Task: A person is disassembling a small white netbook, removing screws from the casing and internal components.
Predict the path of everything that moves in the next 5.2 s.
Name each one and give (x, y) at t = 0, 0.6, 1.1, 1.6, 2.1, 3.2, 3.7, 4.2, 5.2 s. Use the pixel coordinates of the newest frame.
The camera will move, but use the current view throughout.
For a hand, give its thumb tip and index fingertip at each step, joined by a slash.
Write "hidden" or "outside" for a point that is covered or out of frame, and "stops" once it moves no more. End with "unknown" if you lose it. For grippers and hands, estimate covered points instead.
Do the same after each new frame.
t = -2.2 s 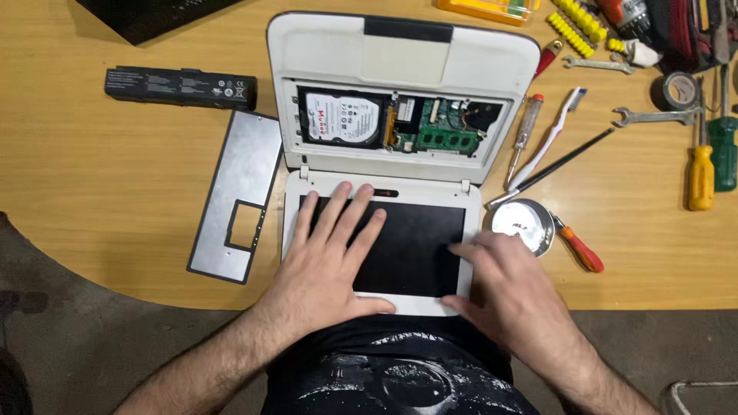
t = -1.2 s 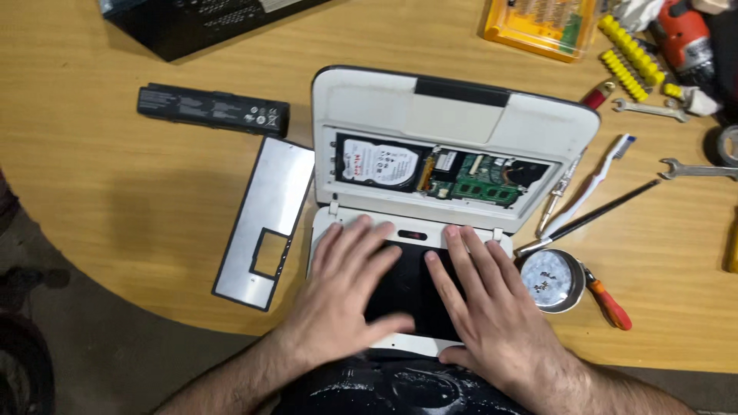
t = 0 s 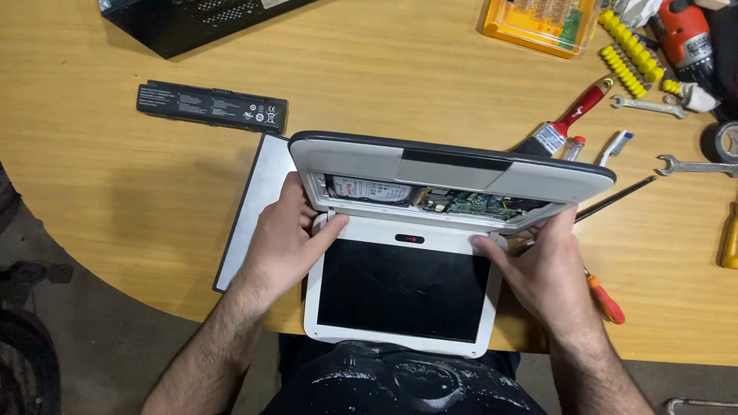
small white netbook: (415, 226) (409, 226) (410, 227) (411, 229) (413, 232) (425, 236) (391, 202) (386, 196) (372, 251)
left hand: (343, 220)/(319, 187) (319, 215)/(323, 180) (335, 219)/(326, 187) (350, 219)/(330, 194) (317, 202)/(317, 187) (292, 341)/(286, 277) (409, 339)/(396, 288) (353, 308)/(340, 280) (267, 234)/(274, 206)
right hand: (476, 243)/(542, 189) (492, 245)/(533, 191) (502, 245)/(525, 192) (476, 232)/(520, 196) (514, 219)/(522, 189) (541, 266)/(559, 228) (474, 271)/(497, 236) (590, 307)/(472, 279) (473, 325)/(487, 265)

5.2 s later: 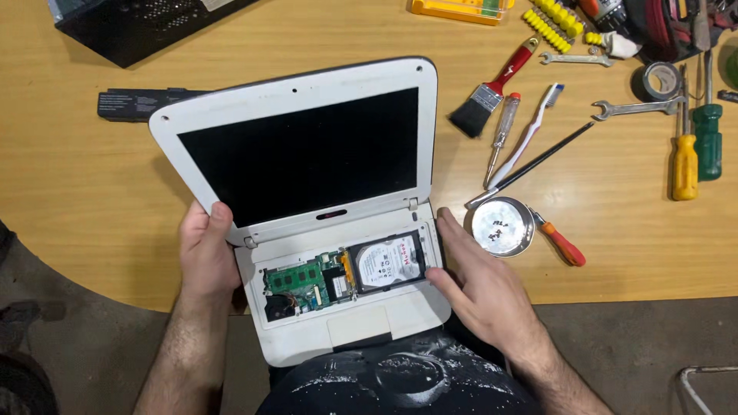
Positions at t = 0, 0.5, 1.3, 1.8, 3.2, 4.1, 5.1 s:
small white netbook: (329, 214) (371, 198) (371, 196) (370, 199) (369, 192) (370, 185) (364, 185)
left hand: (222, 205)/(231, 183) (285, 165)/(287, 136) (265, 172)/(270, 152) (260, 169)/(270, 171) (251, 108)/(255, 66) (348, 55)/(361, 49) (355, 56)/(362, 61)
right hand: (429, 269)/(442, 216) (457, 230)/(478, 176) (458, 173)/(465, 156) (463, 168)/(464, 158) (489, 116)/(492, 89) (445, 69)/(448, 47) (384, 62)/(380, 51)

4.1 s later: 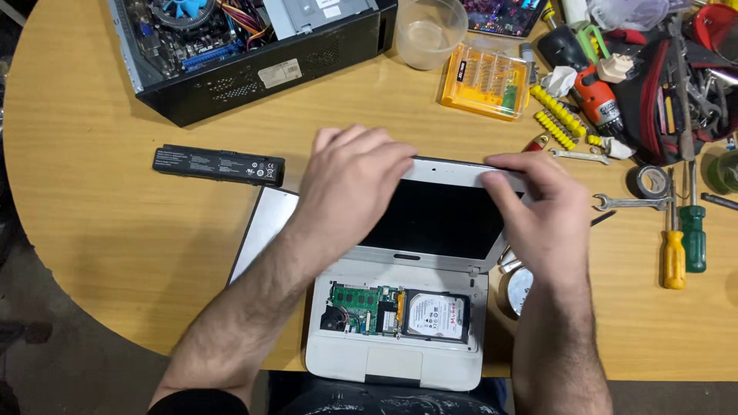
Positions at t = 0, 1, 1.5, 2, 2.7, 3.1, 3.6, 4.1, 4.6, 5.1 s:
red and orange screwdriver: (572, 321) (572, 321) (572, 321) (572, 321) (592, 317) (621, 319) (589, 315) (598, 318) (606, 321) (609, 324)
left hand: (407, 163)/(418, 159) (413, 164)/(417, 166) (402, 248)/(417, 198) (441, 372)/(412, 369) (531, 311)/(539, 295) (537, 306)/(571, 264) (542, 313)/(570, 266) (545, 317)/(575, 273) (553, 298)/(556, 293) (551, 296)/(556, 293)
right hand: (482, 175)/(487, 159) (435, 169)/(434, 162) (457, 276)/(470, 228) (474, 366)/(488, 381) (591, 317)/(600, 316) (648, 331)/(640, 323) (568, 303)/(601, 309) (576, 304)/(609, 311) (598, 314)/(628, 318) (598, 316)/(633, 321)

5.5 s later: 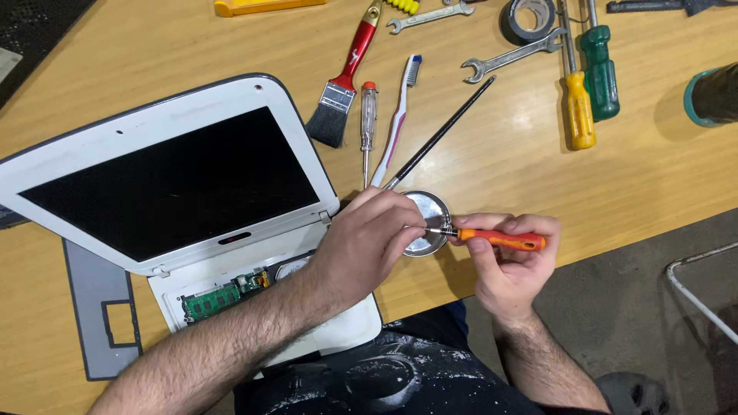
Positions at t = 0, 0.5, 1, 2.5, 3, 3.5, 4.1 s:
small white netbook: (228, 235) (228, 235) (228, 235) (220, 238) (205, 242) (216, 237) (208, 240)
red and orange screwdriver: (488, 236) (496, 237) (335, 302) (175, 319) (179, 322) (177, 330) (191, 310)
left hand: (421, 229)/(422, 227) (351, 291)/(339, 291) (139, 275)/(89, 290) (160, 272)/(130, 230) (156, 291)/(108, 231) (167, 293)/(124, 258) (168, 282)/(97, 244)
right hand: (472, 235)/(512, 227) (482, 236)/(517, 228) (316, 308)/(320, 298) (159, 330)/(159, 322) (174, 330)/(156, 313) (168, 339)/(158, 318) (175, 309)/(171, 316)

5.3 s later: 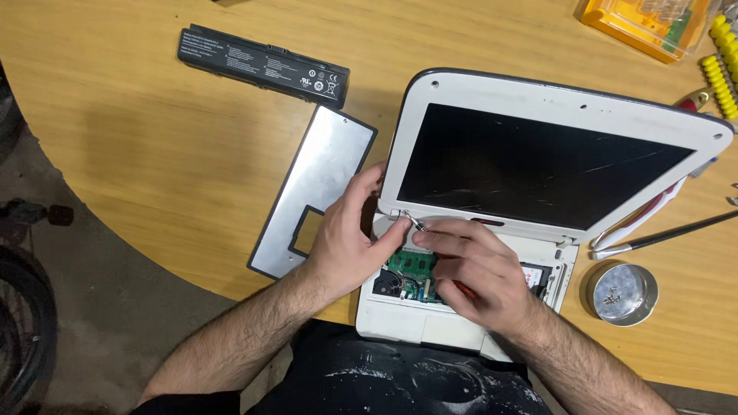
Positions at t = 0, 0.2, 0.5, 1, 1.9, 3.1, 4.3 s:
red and orange screwdriver: (443, 255) (443, 256) (444, 257) (446, 259) (458, 254) (464, 248) (461, 255)
left hand: (402, 223)/(387, 167) (400, 221)/(387, 168) (399, 220)/(387, 168) (400, 221)/(388, 170) (400, 224)/(387, 170) (400, 217)/(390, 178) (399, 217)/(393, 196)
right hand: (436, 258)/(431, 276) (435, 258)/(431, 278) (431, 262)/(434, 280) (433, 257)/(434, 279) (444, 256)/(445, 270) (447, 251)/(456, 249) (442, 256)/(458, 254)

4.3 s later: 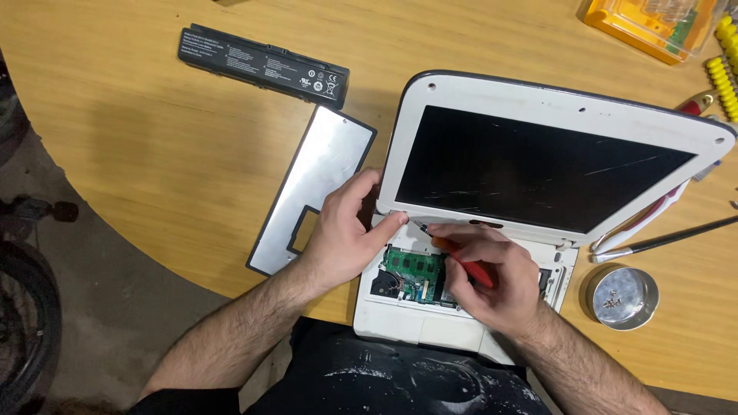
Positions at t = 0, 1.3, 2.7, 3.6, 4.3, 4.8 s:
small white netbook: (489, 222) (461, 223) (466, 246) stops
red and orange screwdriver: (459, 256) (420, 270) (459, 350) (452, 345) (450, 350) (448, 340)
left hand: (398, 217)/(392, 196) (379, 237)/(363, 224) (418, 314)/(404, 303) stops
right hand: (441, 256)/(456, 254) (422, 282)/(422, 269) (451, 353)/(458, 345) (449, 355)/(457, 331) (446, 365)/(459, 357) (444, 349)/(452, 340)

